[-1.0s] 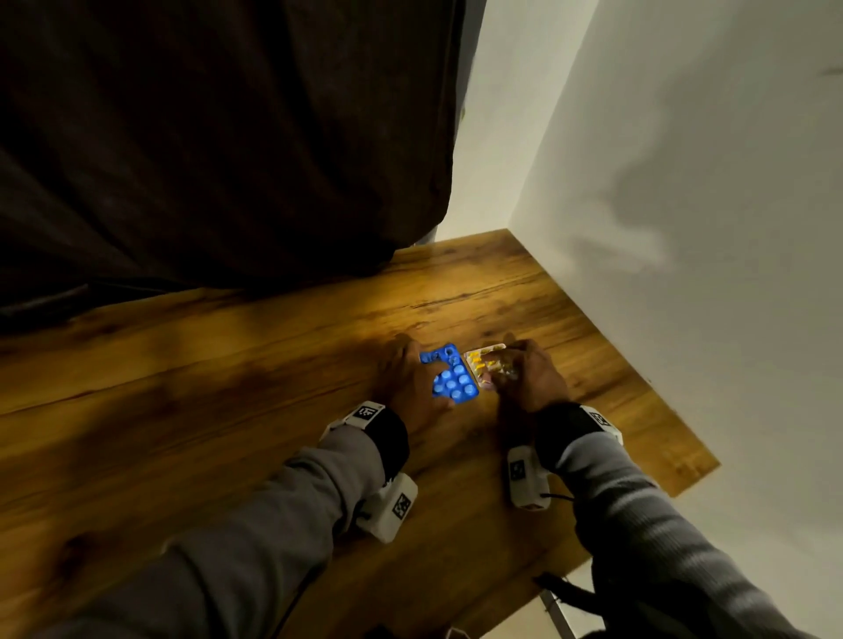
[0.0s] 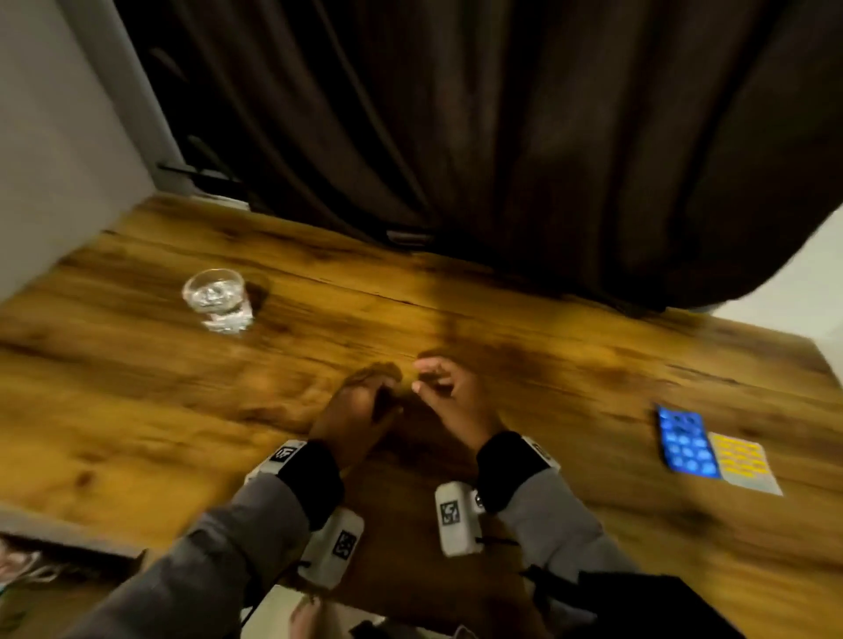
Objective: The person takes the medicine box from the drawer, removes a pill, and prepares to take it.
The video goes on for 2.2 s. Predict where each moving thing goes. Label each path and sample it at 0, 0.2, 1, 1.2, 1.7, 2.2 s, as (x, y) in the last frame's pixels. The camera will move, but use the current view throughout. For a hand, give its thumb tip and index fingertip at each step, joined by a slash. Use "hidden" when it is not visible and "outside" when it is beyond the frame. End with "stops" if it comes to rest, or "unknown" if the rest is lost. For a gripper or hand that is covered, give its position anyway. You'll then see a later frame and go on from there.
clear glass of water: (220, 302) (220, 302) (271, 301) (356, 308) (598, 384) (659, 412)
left hand: (401, 410)/(401, 393) (263, 371)/(267, 358) (269, 323)/(263, 294) (352, 328)/(348, 299) (586, 407)/(582, 367) (648, 432)/(645, 390)
right hand: (412, 386)/(410, 370) (294, 360)/(300, 338) (259, 326)/(293, 295) (349, 337)/(374, 306) (564, 406)/(596, 391) (625, 428)/(659, 417)

